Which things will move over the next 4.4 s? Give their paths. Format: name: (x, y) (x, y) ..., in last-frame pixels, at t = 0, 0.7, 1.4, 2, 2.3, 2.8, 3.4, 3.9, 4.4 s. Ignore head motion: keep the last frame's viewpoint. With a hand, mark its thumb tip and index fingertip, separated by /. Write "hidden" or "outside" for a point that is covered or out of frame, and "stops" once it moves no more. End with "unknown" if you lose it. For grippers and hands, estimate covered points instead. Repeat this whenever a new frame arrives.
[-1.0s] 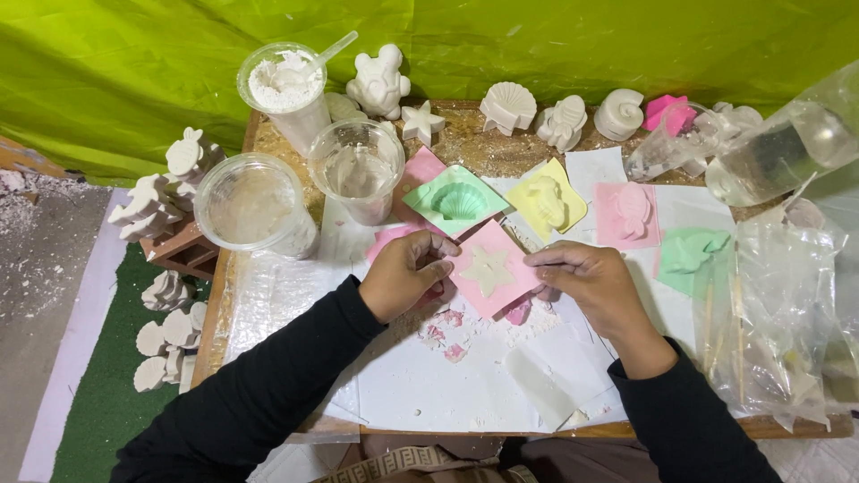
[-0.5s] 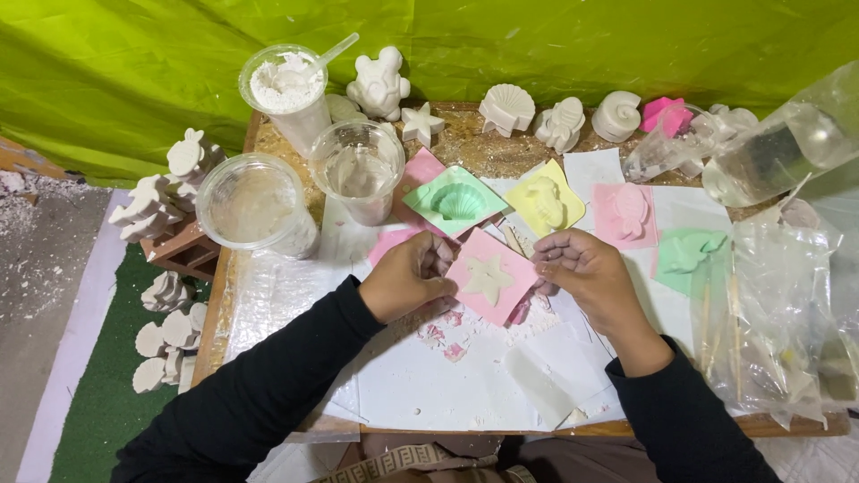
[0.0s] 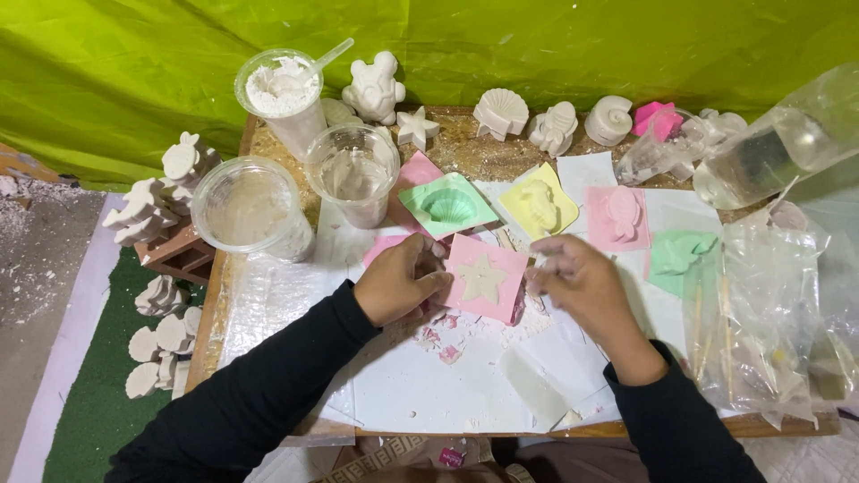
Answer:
left hand: (444, 279)/(441, 260) (448, 283)/(440, 262) (455, 295)/(445, 270) (450, 295)/(437, 274) (448, 293)/(440, 269) (442, 279)/(436, 260) (444, 279)/(441, 258) (455, 307)/(447, 255) (445, 294)/(443, 244)

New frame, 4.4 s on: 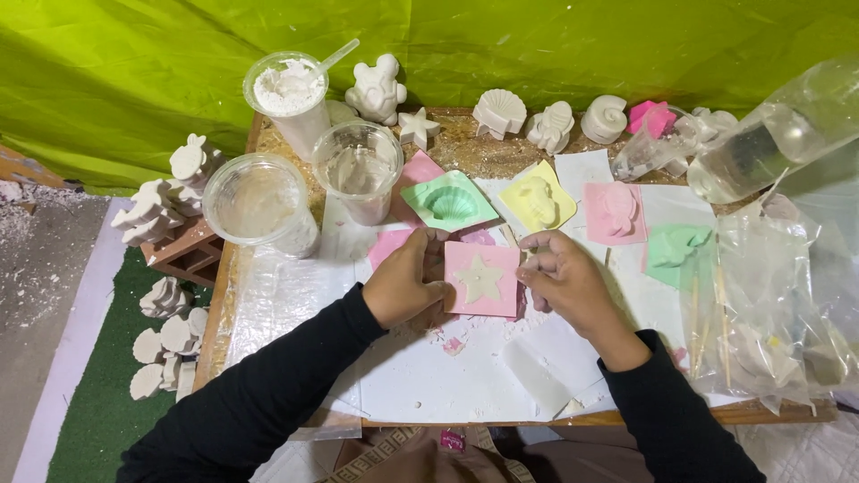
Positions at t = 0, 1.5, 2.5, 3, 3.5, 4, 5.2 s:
left hand: (447, 288)/(445, 240) (449, 281)/(450, 238) (445, 291)/(447, 250) (449, 286)/(450, 245) (448, 289)/(457, 244) (448, 285)/(450, 243) (451, 282)/(454, 268)

